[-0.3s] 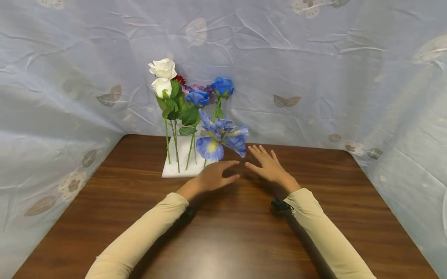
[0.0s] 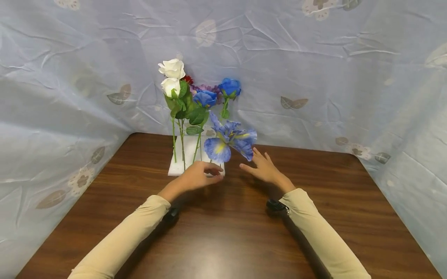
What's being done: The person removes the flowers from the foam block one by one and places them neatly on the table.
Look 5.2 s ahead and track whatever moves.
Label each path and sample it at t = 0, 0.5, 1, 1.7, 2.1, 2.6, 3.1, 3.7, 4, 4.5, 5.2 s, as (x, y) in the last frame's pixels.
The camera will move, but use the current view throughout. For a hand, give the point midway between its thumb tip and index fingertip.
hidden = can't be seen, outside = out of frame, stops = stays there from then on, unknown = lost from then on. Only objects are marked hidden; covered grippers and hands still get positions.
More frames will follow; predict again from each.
white foam block: (194, 157) (194, 157) (197, 158) (201, 158) (212, 159) (225, 161) (241, 162) (259, 164) (266, 165) (272, 166) (272, 166)
small white rose: (179, 111) (179, 111) (179, 112) (183, 112) (194, 112) (211, 115) (230, 117) (253, 119) (262, 119) (270, 120) (270, 120)
red flower with green leaves: (188, 81) (188, 81) (188, 81) (190, 81) (179, 85) (199, 103) (211, 113) (229, 116) (235, 117) (241, 117) (241, 117)
left hand: (222, 174) (178, 155) (177, 161) (183, 164) (193, 164) (207, 166) (222, 170) (240, 171) (247, 172) (253, 172) (252, 165)
right hand: (242, 156) (223, 160) (218, 164) (220, 160) (229, 161) (243, 164) (259, 166) (278, 168) unknown

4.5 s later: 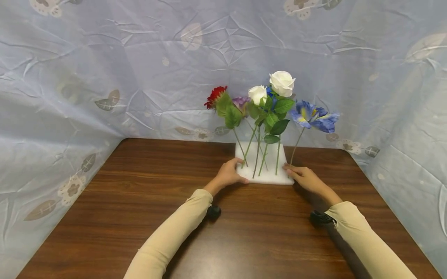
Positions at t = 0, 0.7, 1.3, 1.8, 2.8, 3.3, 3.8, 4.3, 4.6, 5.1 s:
left hand: (245, 172) (244, 165) (249, 153) (255, 162) (256, 169) stops

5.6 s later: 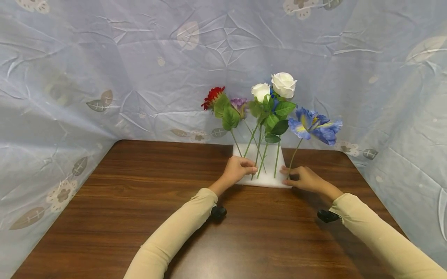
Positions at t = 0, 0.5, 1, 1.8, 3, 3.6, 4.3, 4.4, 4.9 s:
small white rose: (261, 119) (264, 120) (268, 120) (255, 117) (248, 110) (215, 103) (169, 118) (164, 121) (149, 132)
left hand: (256, 169) (256, 168) (255, 167) (255, 166) (241, 161) (209, 157) (167, 166) (161, 168) (141, 177)

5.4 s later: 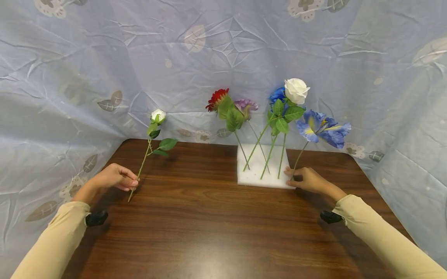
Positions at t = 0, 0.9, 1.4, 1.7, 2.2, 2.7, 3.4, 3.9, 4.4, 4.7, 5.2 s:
small white rose: (149, 144) (146, 159) (148, 160) stops
left hand: (139, 182) (134, 190) (137, 190) (137, 190) (138, 187) (140, 175) (179, 151) (221, 152) (236, 153) (241, 153) (244, 154)

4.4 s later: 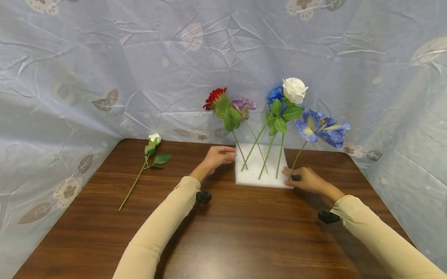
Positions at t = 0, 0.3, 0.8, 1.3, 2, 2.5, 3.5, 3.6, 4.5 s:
red flower with green leaves: (230, 119) (230, 119) (230, 119) (231, 118) (230, 119) (228, 118) (228, 117) (228, 117) (220, 116)
left hand: (234, 153) (239, 153) (243, 154) (244, 153) (243, 152) (243, 151) (242, 150) (242, 150) (236, 148)

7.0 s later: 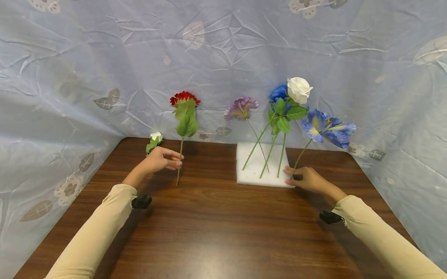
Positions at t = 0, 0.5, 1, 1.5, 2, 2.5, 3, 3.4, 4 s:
red flower with green leaves: (184, 127) (171, 134) (165, 144) (164, 149) (165, 152) (164, 154) stops
left hand: (181, 161) (166, 167) (159, 173) (157, 175) (156, 178) (155, 178) stops

